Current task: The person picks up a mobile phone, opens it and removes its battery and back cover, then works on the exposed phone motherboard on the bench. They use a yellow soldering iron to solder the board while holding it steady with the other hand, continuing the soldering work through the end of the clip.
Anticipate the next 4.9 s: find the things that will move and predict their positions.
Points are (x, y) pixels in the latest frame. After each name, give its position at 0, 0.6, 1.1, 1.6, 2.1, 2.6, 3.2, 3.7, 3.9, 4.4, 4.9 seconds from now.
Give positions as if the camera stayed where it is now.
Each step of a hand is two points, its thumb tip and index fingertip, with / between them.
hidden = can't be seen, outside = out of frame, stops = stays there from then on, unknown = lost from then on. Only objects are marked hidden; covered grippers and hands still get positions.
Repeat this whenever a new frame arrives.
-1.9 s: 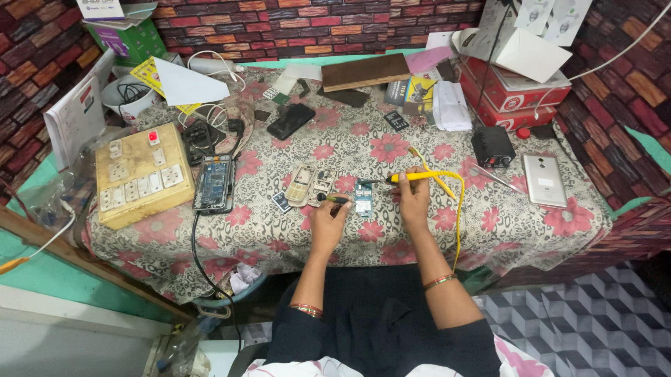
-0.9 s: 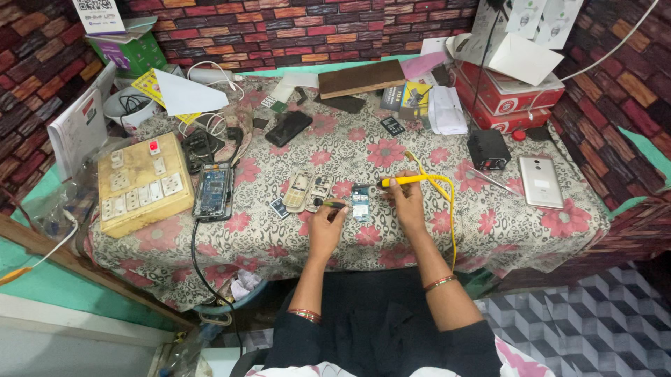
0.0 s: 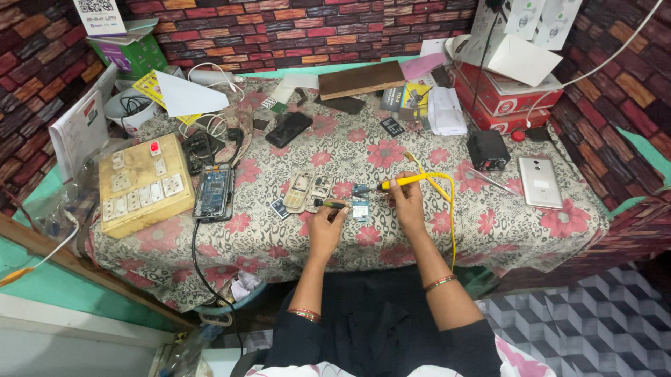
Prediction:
right hand: (394, 181)/(398, 178) (402, 180)/(405, 178) (405, 180)/(408, 178) (408, 179)/(410, 178) (402, 179)/(406, 176) stops

